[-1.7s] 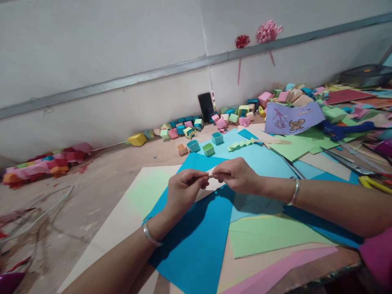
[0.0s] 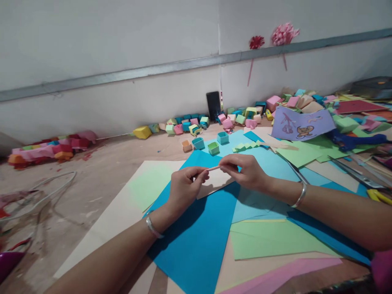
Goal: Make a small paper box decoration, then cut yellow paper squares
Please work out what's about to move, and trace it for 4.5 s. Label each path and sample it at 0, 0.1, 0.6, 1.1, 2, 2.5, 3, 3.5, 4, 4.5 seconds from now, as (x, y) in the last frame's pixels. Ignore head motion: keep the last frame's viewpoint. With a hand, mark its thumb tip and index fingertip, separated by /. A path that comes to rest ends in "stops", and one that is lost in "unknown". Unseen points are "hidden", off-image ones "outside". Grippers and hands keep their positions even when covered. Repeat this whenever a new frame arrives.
small peach paper piece: (213, 168) (213, 167) (212, 170) (213, 170) (214, 174) (212, 170) (216, 172) (216, 177) stops
left hand: (207, 171)/(209, 171) (207, 170)/(209, 170) (209, 172)/(207, 172) (208, 174)/(208, 175) (214, 174)/(211, 168) (210, 171)/(208, 169) (212, 171)/(210, 172) (216, 179)/(216, 179) stops
right hand: (221, 167)/(220, 169) (222, 167)/(221, 170) (221, 171)/(219, 172) (222, 165)/(218, 165) (215, 176)/(220, 182) (219, 174)/(213, 173) (219, 170)/(221, 179) (220, 178)/(222, 184) (223, 175)/(223, 180) (223, 177)/(223, 184)

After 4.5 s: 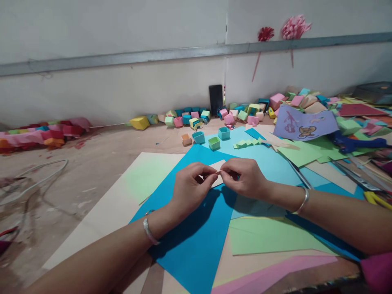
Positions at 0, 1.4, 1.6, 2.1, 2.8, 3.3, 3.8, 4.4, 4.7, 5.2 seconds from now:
left hand: (217, 174)/(217, 176) (217, 175)/(219, 175) (215, 173)/(216, 174) (211, 171)/(215, 168) (216, 171)/(219, 167) (219, 176)/(221, 174) (218, 170)/(217, 167) (214, 167)/(217, 169) (217, 169)/(216, 165) (220, 173)/(217, 175)
right hand: (224, 173)/(224, 180) (223, 171)/(224, 179) (220, 170)/(221, 178) (221, 172)/(216, 179) (219, 169)/(217, 172) (222, 174)/(227, 184) (219, 171)/(218, 175) (215, 178)/(215, 173) (222, 172)/(217, 174) (223, 173)/(222, 179)

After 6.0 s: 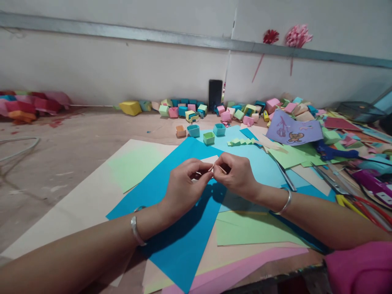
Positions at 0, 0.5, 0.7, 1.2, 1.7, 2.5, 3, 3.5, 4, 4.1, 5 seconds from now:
small peach paper piece: (213, 169) (215, 160) (215, 159) (217, 162) (206, 158) (208, 167) (199, 166) (199, 167) (199, 167) (199, 167) (209, 164)
left hand: (212, 173)/(215, 169) (207, 173)/(223, 158) (204, 172)/(222, 155) (204, 172)/(221, 156) (210, 162)/(207, 158) (206, 169)/(208, 171) (203, 171)/(207, 164) (202, 169)/(208, 166) (202, 169)/(208, 167) (202, 169)/(208, 166) (211, 169)/(210, 172)
right hand: (218, 168)/(218, 173) (216, 159)/(216, 163) (215, 159)/(213, 161) (220, 160)/(214, 161) (211, 165)/(203, 157) (213, 173)/(214, 172) (227, 185)/(224, 186) (225, 183)/(224, 188) (225, 183)/(223, 189) (224, 183)/(222, 189) (214, 165)/(209, 166)

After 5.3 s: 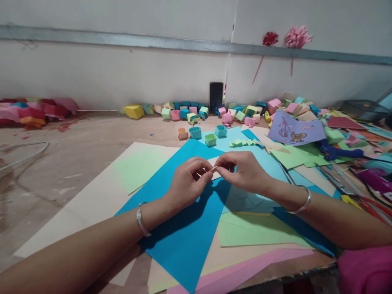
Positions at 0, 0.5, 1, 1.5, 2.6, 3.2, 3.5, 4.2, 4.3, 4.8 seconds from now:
small peach paper piece: (214, 169) (215, 173) (212, 170) (213, 169) (210, 162) (210, 164) (210, 161) (213, 168) (214, 169) (216, 173)
left hand: (215, 172)/(214, 175) (215, 176)/(215, 180) (212, 172)/(213, 174) (214, 173)/(216, 172) (213, 160)/(211, 160) (214, 164)/(208, 166) (215, 165)/(212, 167) (216, 172)/(213, 176) stops
right hand: (220, 169)/(218, 173) (220, 170)/(221, 178) (215, 171)/(214, 179) (214, 170)/(215, 171) (213, 164)/(216, 169) (214, 165)/(210, 163) (213, 168)/(210, 167) (217, 168)/(216, 169) (219, 169)/(216, 170) (220, 168)/(222, 173)

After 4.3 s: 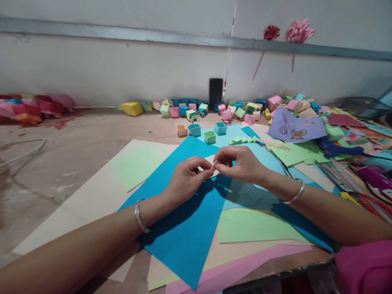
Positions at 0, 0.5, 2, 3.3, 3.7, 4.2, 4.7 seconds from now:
small peach paper piece: (213, 167) (215, 170) (215, 172) (212, 173) (214, 173) (215, 177) (208, 163)
left hand: (216, 171)/(213, 174) (215, 172)/(214, 175) (215, 175)/(215, 178) (210, 175)/(212, 178) (212, 176)/(215, 177) (214, 178)/(215, 180) (213, 165)/(208, 165)
right hand: (218, 166)/(216, 168) (219, 165)/(222, 170) (219, 170)/(216, 174) (220, 174)/(218, 181) (215, 174)/(217, 178) (216, 177)/(222, 186) (212, 166)/(211, 171)

